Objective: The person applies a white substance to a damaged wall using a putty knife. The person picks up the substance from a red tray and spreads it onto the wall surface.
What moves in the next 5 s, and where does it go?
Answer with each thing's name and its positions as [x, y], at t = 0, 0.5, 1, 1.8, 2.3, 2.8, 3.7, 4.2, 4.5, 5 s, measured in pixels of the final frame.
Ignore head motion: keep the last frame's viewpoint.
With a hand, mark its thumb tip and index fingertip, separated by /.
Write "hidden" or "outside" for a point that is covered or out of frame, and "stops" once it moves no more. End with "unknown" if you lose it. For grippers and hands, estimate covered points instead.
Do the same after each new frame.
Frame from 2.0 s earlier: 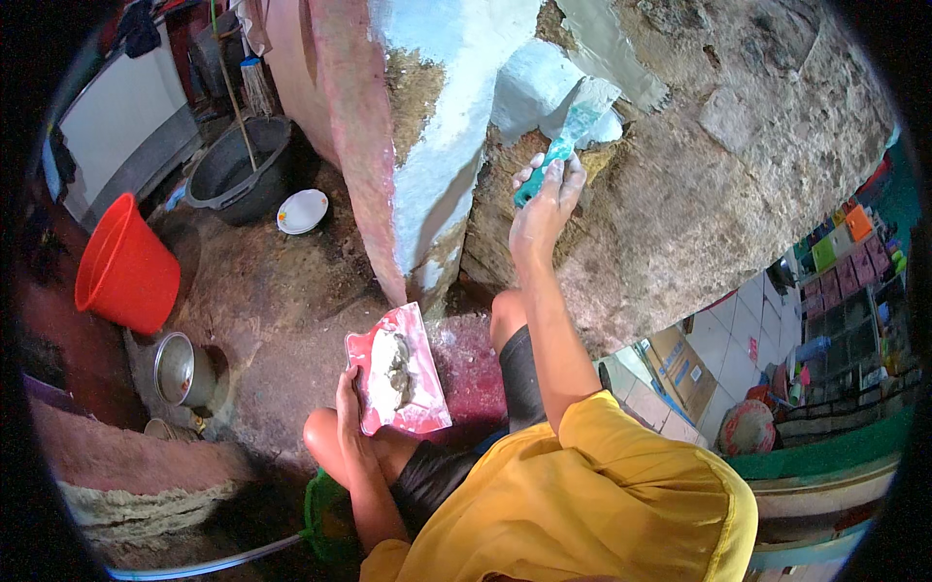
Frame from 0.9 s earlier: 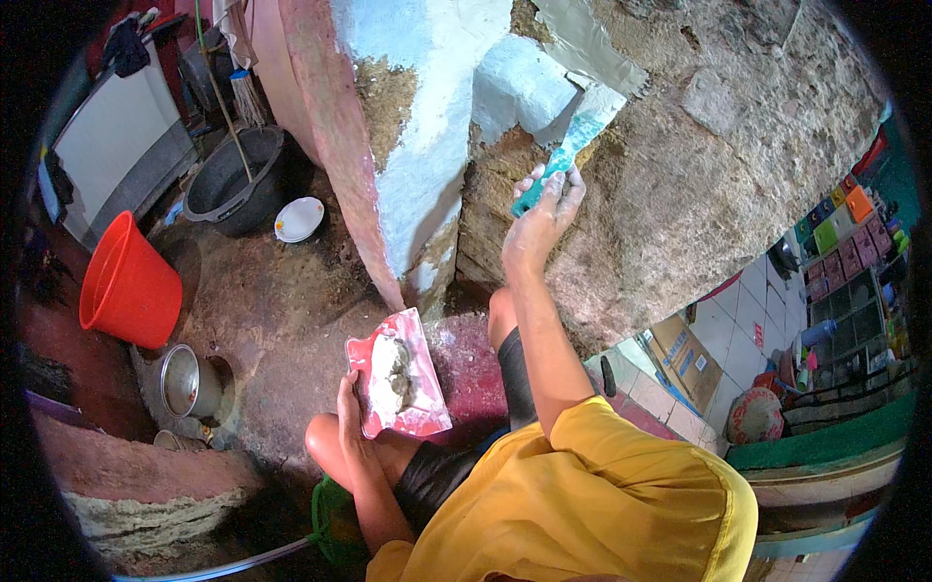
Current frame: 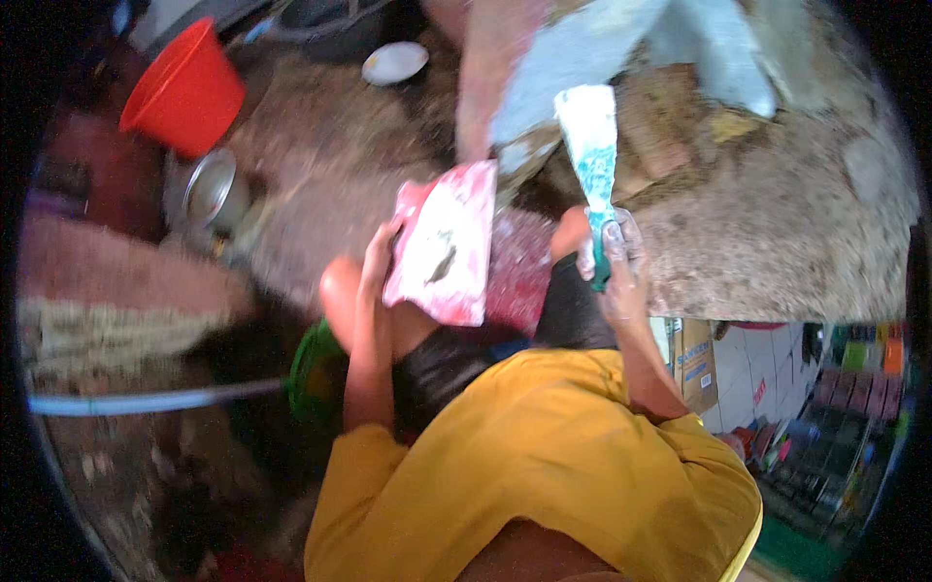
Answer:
putty knife with teal handle: [596, 182] [537, 261] [598, 259] [530, 308] [551, 254] [553, 259] [539, 210] [728, 128] [726, 110] [714, 86]
red tray with white putty: [443, 244] [422, 260] [426, 305] [438, 302] [433, 301] [436, 306] [411, 291] [418, 278] stops
left hand: [394, 223]/[411, 227] [357, 225]/[377, 224] [391, 240]/[407, 249] [424, 240]/[435, 249] [407, 237]/[424, 247] [418, 240]/[434, 251] [363, 249]/[381, 255] [372, 252]/[375, 273] [374, 253]/[378, 265] [379, 249]/[383, 268]
right hand: [608, 222]/[596, 220] [569, 272]/[559, 275] [641, 263]/[625, 241] [567, 299]/[546, 283] [604, 252]/[583, 230] [606, 255]/[579, 240] [589, 234]/[566, 205] [703, 150]/[681, 124] [708, 131]/[682, 106] [703, 100]/[672, 75]

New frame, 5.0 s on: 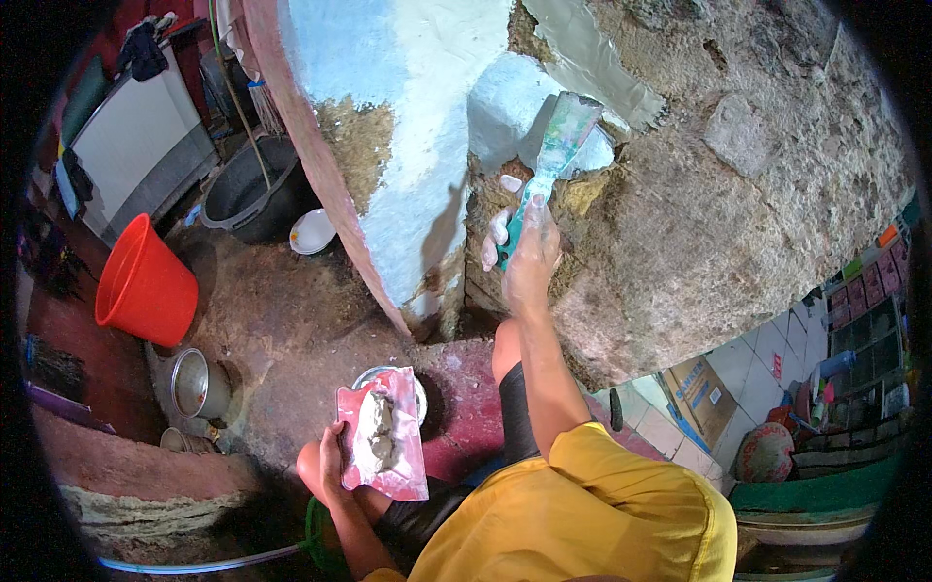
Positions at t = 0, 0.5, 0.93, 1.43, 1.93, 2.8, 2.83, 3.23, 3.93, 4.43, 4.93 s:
putty knife with teal handle: [548, 172] [557, 168] [577, 181] [570, 225] [452, 381] [523, 340] [528, 333] [594, 248] [628, 124] stops
red tray with white putty: [382, 434] [382, 435] [382, 438] [379, 432] [398, 424] [350, 383] [351, 384] [367, 382] [360, 386] stops
left hand: [339, 423]/[348, 436] [337, 425]/[347, 437] [339, 428]/[346, 451] [334, 427]/[343, 444] [344, 398]/[360, 399] [299, 397]/[311, 394] [301, 402]/[313, 396] [320, 403]/[330, 394] [315, 401]/[325, 389] [312, 413]/[325, 409] [314, 403]/[324, 398]
right hand: [538, 198]/[507, 185] [545, 195]/[518, 200] [561, 213]/[535, 213] [560, 255]/[531, 258] [485, 384]/[477, 399] [550, 375]/[544, 349] [554, 369]/[549, 338] [627, 306]/[631, 251] [686, 157]/[669, 119] [684, 162]/[666, 125] [687, 166]/[669, 128]

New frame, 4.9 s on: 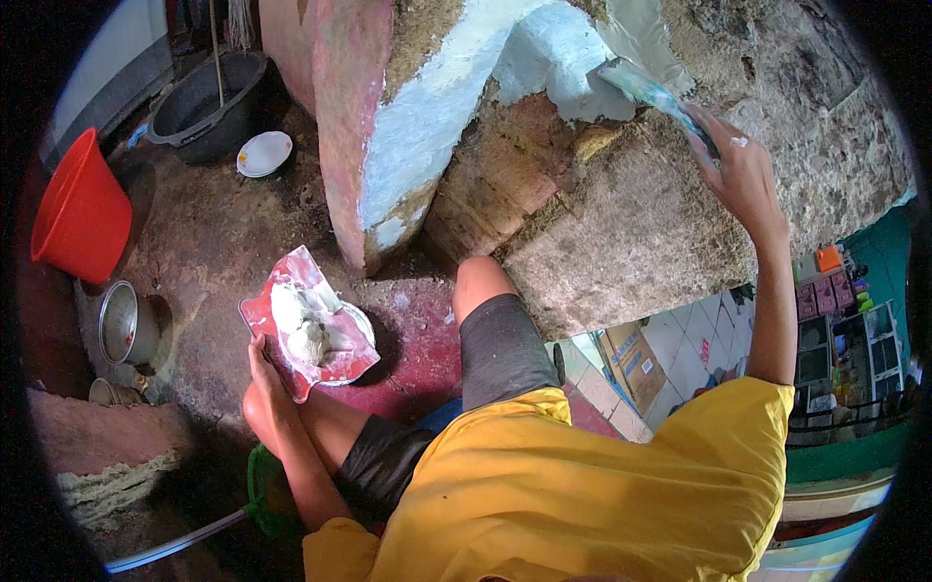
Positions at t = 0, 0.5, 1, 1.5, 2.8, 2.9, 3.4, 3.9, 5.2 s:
putty knife with teal handle: [657, 97] [664, 95] [660, 90] [692, 130] [616, 233] [674, 198] [597, 175] [586, 115] [663, 40]
left hand: [258, 339]/[269, 333] [255, 349]/[273, 348] [254, 340]/[276, 337] [260, 352]/[278, 352] [263, 340]/[273, 327] [266, 341]/[276, 329] [270, 325]/[278, 313] [263, 324]/[271, 314] [267, 336]/[269, 326]
right hand: [700, 141]/[692, 108] [710, 142]/[701, 104] [706, 130]/[695, 96] [731, 174]/[726, 135] [657, 279]/[651, 241] [702, 253]/[701, 214] [585, 191]/[586, 172] [566, 124]/[586, 117] [713, 47]/[685, 17]

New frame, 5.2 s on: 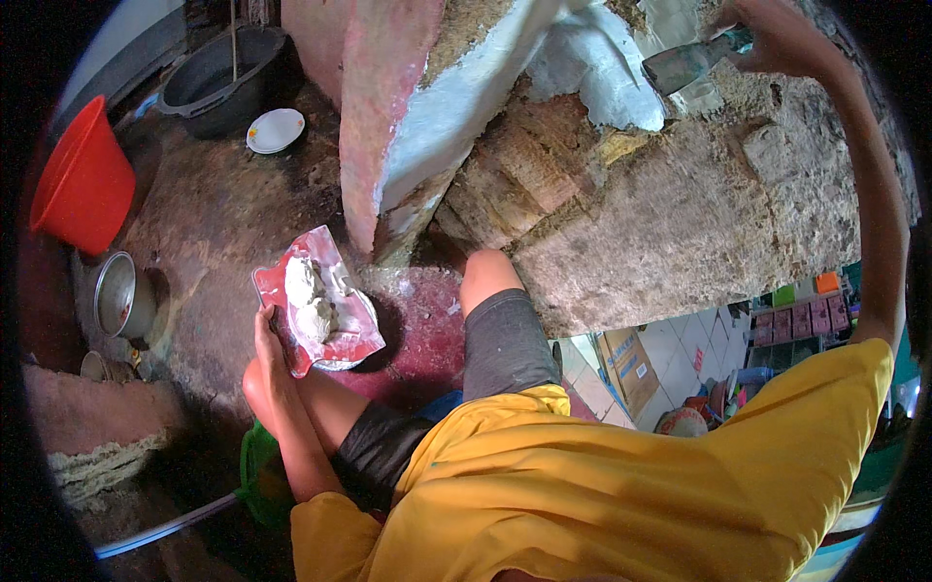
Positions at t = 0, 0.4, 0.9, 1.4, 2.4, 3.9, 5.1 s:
putty knife with teal handle: [699, 57] [692, 59] [693, 57] [702, 71] [687, 54] [728, 91] [692, 55]
right hand: [746, 71]/[722, 38] [735, 71]/[711, 37] [735, 65]/[708, 28] [745, 79]/[724, 44] [728, 63]/[703, 28] [776, 96]/[752, 61] [735, 90]/[712, 58]

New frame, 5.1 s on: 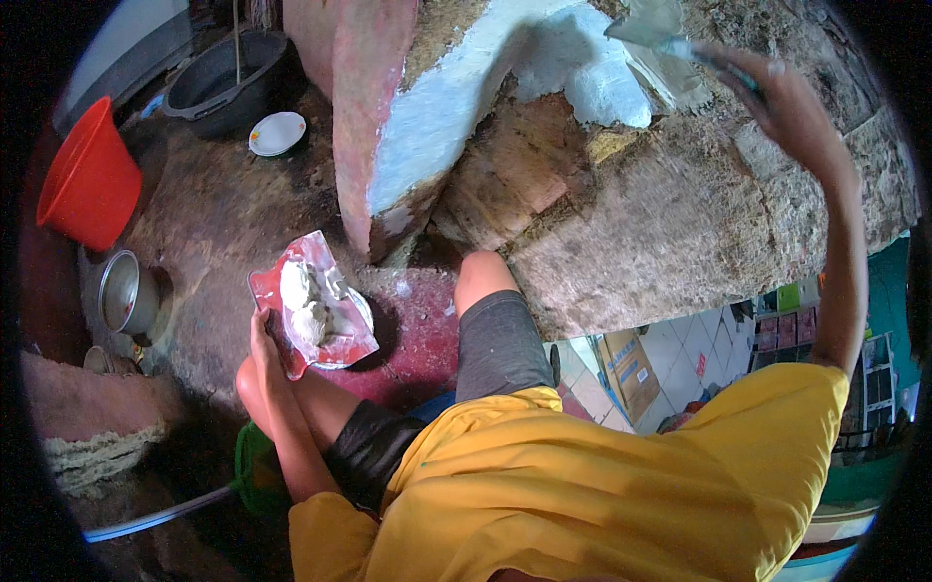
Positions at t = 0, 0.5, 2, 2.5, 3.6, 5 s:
putty knife with teal handle: [679, 48] [685, 84] [694, 106] [686, 96] [698, 103] [696, 112]
left hand: [257, 321]/[268, 311] [264, 321]/[269, 318] [253, 314]/[270, 304] [274, 333]/[267, 322] [282, 329]/[274, 319] [272, 320]/[272, 322]
right hand: [725, 83]/[700, 50] [725, 135]/[719, 97] [727, 167]/[720, 124] [718, 157]/[712, 115] [728, 169]/[725, 131] [722, 175]/[722, 140]

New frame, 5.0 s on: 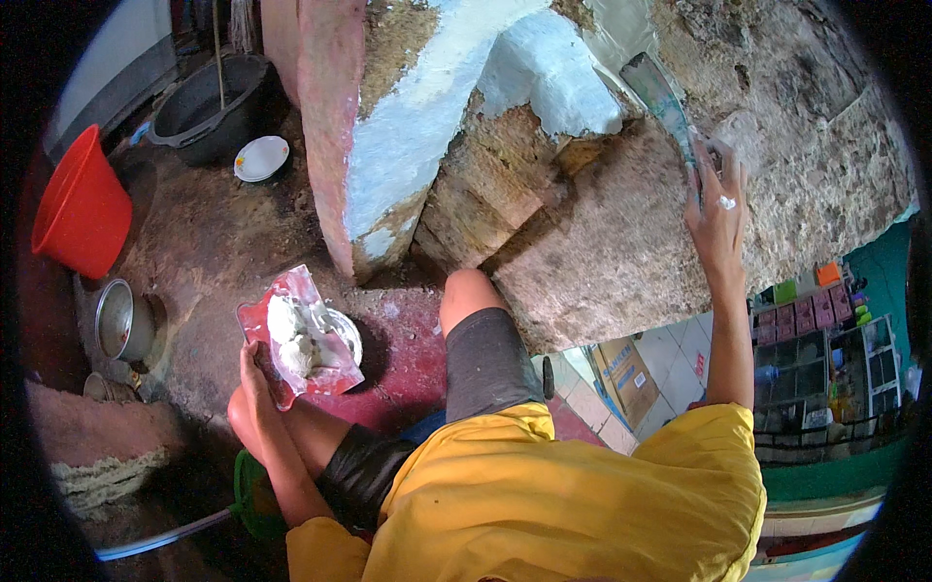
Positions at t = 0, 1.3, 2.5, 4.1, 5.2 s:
putty knife with teal handle: [668, 112] [667, 89] [651, 21] [678, 37] [687, 65]
left hand: [259, 353]/[261, 353] [251, 351]/[262, 357] [251, 359]/[268, 367] [250, 352]/[274, 374] [247, 361]/[264, 372]
right hand: [700, 176]/[698, 139] [713, 150]/[702, 108] [654, 1]/outside [701, 21]/outside [705, 55]/[726, 13]

